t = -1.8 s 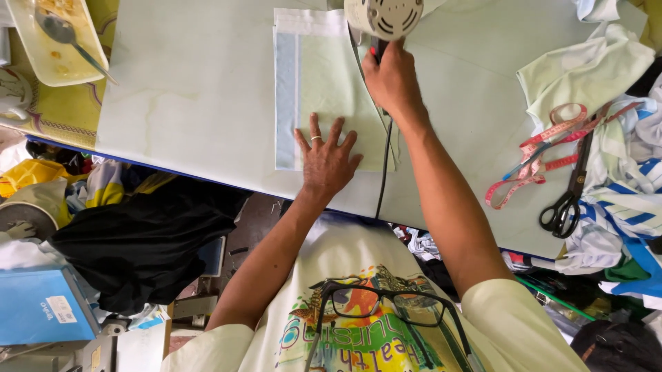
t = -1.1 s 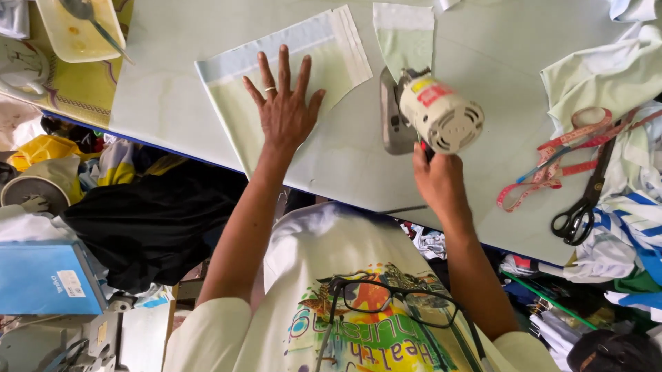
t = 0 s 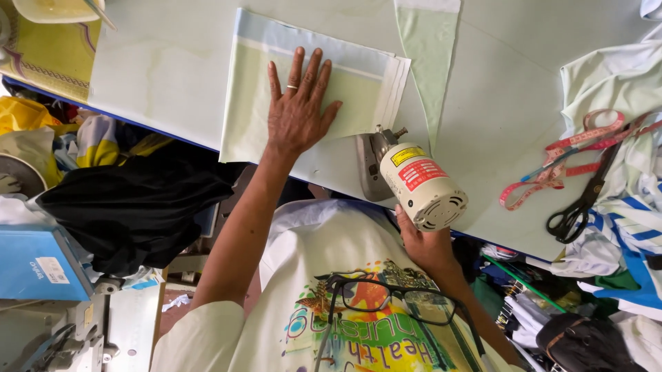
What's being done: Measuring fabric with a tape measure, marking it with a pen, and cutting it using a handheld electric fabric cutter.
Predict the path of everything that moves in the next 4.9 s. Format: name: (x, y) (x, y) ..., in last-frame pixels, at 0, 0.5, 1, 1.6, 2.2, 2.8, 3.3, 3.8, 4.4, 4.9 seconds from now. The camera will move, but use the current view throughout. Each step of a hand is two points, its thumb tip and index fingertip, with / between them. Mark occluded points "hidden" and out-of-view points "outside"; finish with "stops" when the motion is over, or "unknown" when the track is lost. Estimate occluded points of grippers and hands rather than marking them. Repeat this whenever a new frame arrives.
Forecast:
handheld electric fabric cutter: (414, 181) (402, 177) (401, 173) (400, 160) (395, 131) (395, 102) (393, 94) (390, 87) (388, 83) (387, 74)
small pale green fabric panel with light blue band: (308, 91) (282, 84) stops
left hand: (343, 102)/(329, 58) (358, 124)/(335, 61) (359, 128)/(336, 61) stops
right hand: (396, 213)/(411, 186) (387, 210)/(399, 190) (385, 207)/(400, 185) (385, 190)/(400, 165) (380, 161)/(387, 158) (377, 134)/(384, 118) (377, 128)/(386, 102) (372, 125)/(378, 108) (368, 122)/(379, 102) (361, 116)/(365, 117)

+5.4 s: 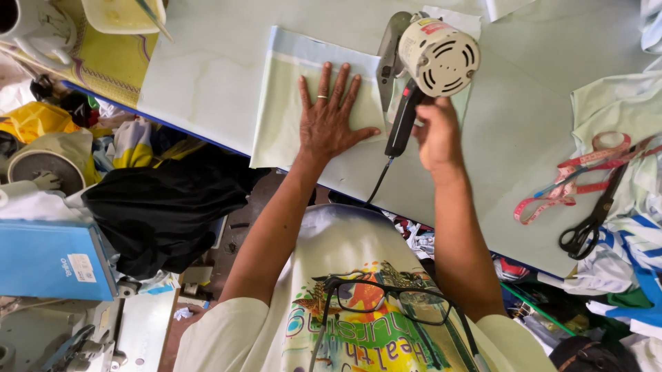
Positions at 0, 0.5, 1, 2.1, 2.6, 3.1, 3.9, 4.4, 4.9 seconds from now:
handheld electric fabric cutter: (429, 60) (429, 60) (417, 62) (175, 24) outside (219, 3) (195, 0) (203, 1) (203, 1)
small pale green fabric panel with light blue band: (319, 99) (319, 99) (319, 99) (319, 99) (307, 75) (390, 99) (458, 106) (441, 113) (447, 144)
tapered pale green fabric offcut: (465, 41) (466, 98) (415, 263) hidden hidden hidden hidden hidden hidden
left hand: (382, 132)/(360, 73) (357, 83)/(346, 47) (394, 131)/(391, 95) (211, 93)/(212, 113) (199, 58)/(203, 68) (228, 73)/(226, 76) (214, 71)/(187, 49) (365, 122)/(356, 104) (364, 37)/(347, 27)
right hand: (419, 109)/(419, 91) (438, 138)/(439, 133) (416, 277)/(415, 276) (459, 171)/(464, 165) (361, 109)/(369, 111) (446, 108)/(457, 105) (404, 172)/(403, 161) (429, 175)/(442, 176) (483, 181)/(486, 180)

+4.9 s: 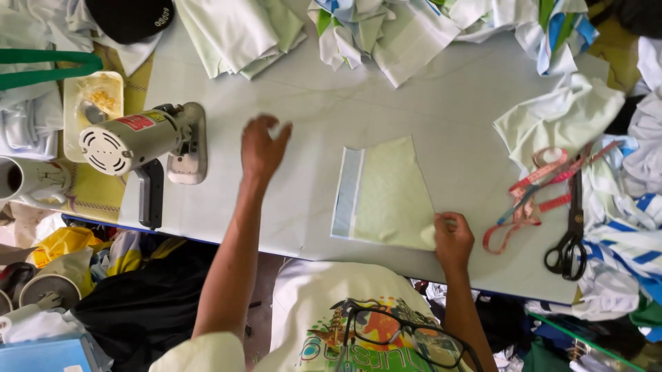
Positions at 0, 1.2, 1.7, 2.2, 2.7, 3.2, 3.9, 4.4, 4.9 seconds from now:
small pale green fabric panel with light blue band: (385, 194) (386, 195) (440, 191) (440, 191) (440, 191) (440, 191) (519, 222) (339, 160) (329, 162)
large folded pale green fabric bundle: (228, 31) (308, 160) (317, 155) (322, 155) (333, 158) (332, 157) (352, 163) stops
left hand: (289, 127)/(275, 122) (297, 189)/(278, 174) (385, 211)/(387, 194) (307, 186)/(298, 174) (307, 185)/(299, 175) (316, 184)/(302, 182) (405, 237)/(406, 227) (247, 189)/(242, 183) (271, 186)/(261, 181)
right hand: (438, 218)/(442, 217) (430, 218)/(443, 214) (437, 183)/(435, 181) (377, 149)/(377, 142) (369, 168)/(371, 165) (393, 178)/(395, 170) (538, 198)/(540, 192) (394, 188)/(411, 174) (435, 188)/(437, 179)

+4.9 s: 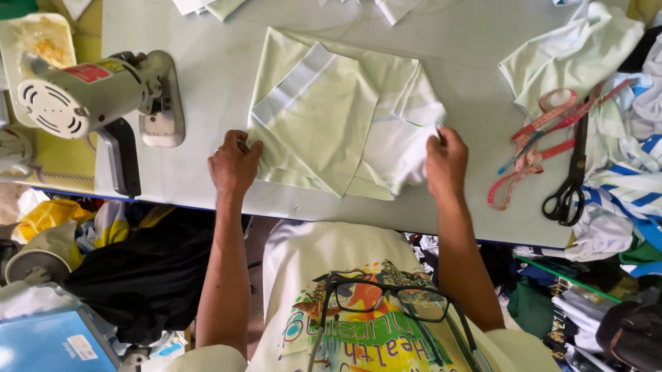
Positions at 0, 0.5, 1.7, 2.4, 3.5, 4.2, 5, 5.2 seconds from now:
small pale green fabric panel with light blue band: (319, 116) (287, 102) hidden hidden hidden hidden hidden hidden
large folded pale green fabric bundle: (350, 116) (323, 127) outside outside outside outside hidden hidden
bright green printed fabric panel with blue stripe: (398, 9) (398, 9) (398, 9) (398, 9) outside (434, 90) (371, 101) (366, 152)
left hand: (258, 145)/(246, 140) (272, 168)/(269, 166) outside (296, 110)/(292, 84) (296, 111)/(289, 88) (277, 25)/(282, 44) (284, 147)/(274, 130) (265, 202)/(272, 180)
right hand: (433, 139)/(436, 129) (363, 159)/(379, 143) (375, 142)/(386, 164) (412, 63)/(412, 65) outside (655, 110)/(661, 110) (463, 176)/(466, 176) (490, 183)/(499, 179)

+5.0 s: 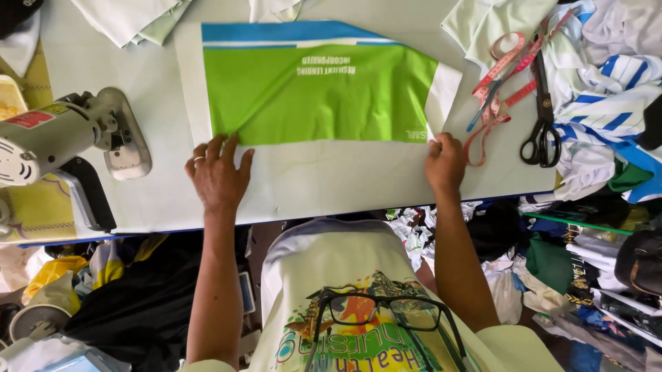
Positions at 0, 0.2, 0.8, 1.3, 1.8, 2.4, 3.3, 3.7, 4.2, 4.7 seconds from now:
bright green printed fabric panel with blue stripe: (323, 88) (330, 139) (390, 155) (442, 148) (345, 95) (346, 129) (341, 108) (343, 94) (341, 91) (349, 96)
left hand: (250, 152)/(236, 138) (244, 209)/(246, 187) (319, 249)/(321, 221) (303, 216)/(294, 200) (292, 188)/(305, 176) (301, 216)/(303, 221) (295, 56)/(293, 56) (289, 43)/(288, 43) (288, 36)/(284, 37) (334, 134)/(325, 108)
right hand: (435, 142)/(437, 140) (461, 142)/(468, 136) (347, 224)/(340, 217) (605, 196)/(649, 120) (364, 213)/(373, 173) (403, 232)/(393, 227) (395, 62)/(395, 67) (398, 44)/(398, 49) (393, 36)/(395, 41) (393, 49)/(397, 41)

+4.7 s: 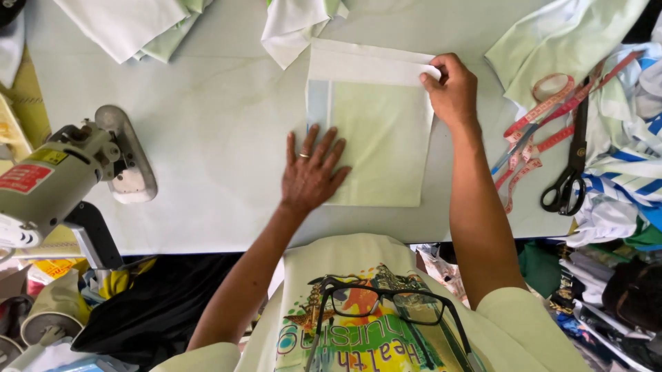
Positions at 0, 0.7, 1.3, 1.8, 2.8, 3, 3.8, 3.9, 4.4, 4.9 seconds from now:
bright green printed fabric panel with blue stripe: (370, 129) (379, 146) stops
large black scissors: (574, 163) (574, 163) (574, 163) (574, 163) (557, 182) (537, 195) (345, 233) (341, 228) (335, 207) (333, 203)
left hand: (350, 169)/(343, 140) (320, 77)/(316, 63) (322, 78)/(318, 68) (320, 75)/(320, 71) (306, 87)/(302, 72) (305, 124)/(300, 108) (311, 136)/(312, 125) (311, 133)/(312, 123) (312, 124)/(315, 128) (310, 126)/(315, 127)
right hand: (424, 77)/(430, 69) (433, 72)/(434, 76) (435, 69)/(437, 75) (434, 67)/(437, 74) (537, 207)/(544, 205) (517, 228)/(529, 224) (352, 254)/(356, 268) (345, 250)/(346, 264) (333, 228)/(339, 239) (325, 225)/(337, 236)

